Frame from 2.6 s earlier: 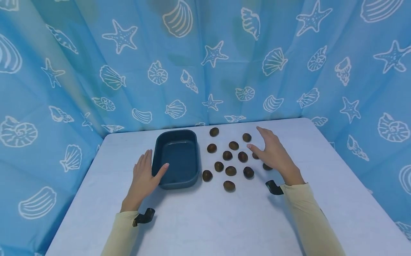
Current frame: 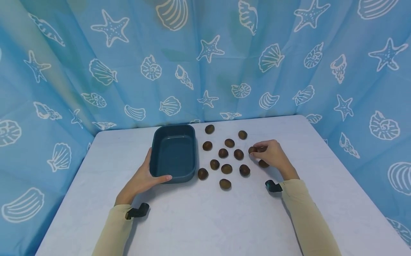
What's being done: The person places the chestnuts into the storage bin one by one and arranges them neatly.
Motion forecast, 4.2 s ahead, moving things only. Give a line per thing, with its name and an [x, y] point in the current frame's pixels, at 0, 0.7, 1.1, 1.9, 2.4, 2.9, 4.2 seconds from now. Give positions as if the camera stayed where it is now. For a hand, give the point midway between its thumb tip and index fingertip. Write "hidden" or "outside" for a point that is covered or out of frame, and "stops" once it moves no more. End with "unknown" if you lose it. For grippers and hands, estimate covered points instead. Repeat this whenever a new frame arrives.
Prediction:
brown chestnut: [252, 151] [248, 147] [243, 145] [221, 141] [201, 139] [184, 142] [163, 159]
right hand: [253, 150] [249, 146] [245, 145] [224, 141] [206, 139] [189, 141] [168, 159]

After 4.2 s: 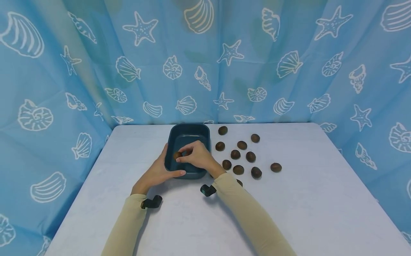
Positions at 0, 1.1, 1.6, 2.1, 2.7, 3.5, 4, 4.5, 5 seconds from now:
brown chestnut: [177, 156] [179, 166] stops
right hand: [182, 156] [182, 166] [181, 162] [210, 141] [247, 139] [252, 149] [252, 155] [252, 155] [249, 151]

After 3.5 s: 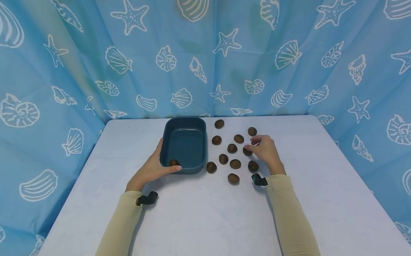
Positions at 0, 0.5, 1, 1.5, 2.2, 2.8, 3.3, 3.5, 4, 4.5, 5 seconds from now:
brown chestnut: [247, 151] [247, 150] [247, 149] [244, 145] [237, 140] [227, 138] [217, 138] [211, 138] [198, 143] [187, 150] [184, 156]
right hand: [250, 143] [249, 149] [249, 149] [247, 144] [240, 139] [231, 138] [222, 137] [216, 138] [202, 143] [192, 149] [189, 156]

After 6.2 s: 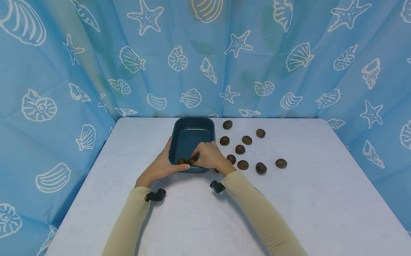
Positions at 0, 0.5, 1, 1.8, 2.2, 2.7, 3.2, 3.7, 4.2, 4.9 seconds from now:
right hand: [195, 161] [195, 161] [196, 154] [244, 130] [251, 134] [247, 141] [243, 147] [241, 148] [242, 149] [239, 143]

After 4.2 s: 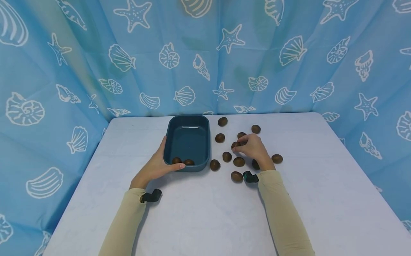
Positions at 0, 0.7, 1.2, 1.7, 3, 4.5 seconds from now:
brown chestnut: [236, 146] [232, 141] [226, 139] [215, 143] [198, 153] [197, 159]
right hand: [237, 145] [235, 140] [228, 139] [217, 143] [200, 152] [200, 158]

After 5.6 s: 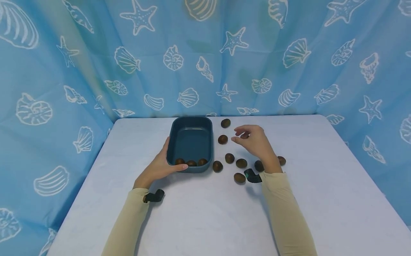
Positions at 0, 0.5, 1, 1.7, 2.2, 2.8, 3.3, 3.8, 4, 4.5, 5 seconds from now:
brown chestnut: [229, 158] [229, 158] [229, 158] [229, 157] [229, 157] [229, 154] [225, 149] [220, 145] [217, 144] [209, 141] [197, 141]
right hand: [235, 135] [234, 143] [232, 150] [231, 157] [231, 158] [230, 155] [226, 150] [223, 146] [220, 145] [212, 142] [200, 141]

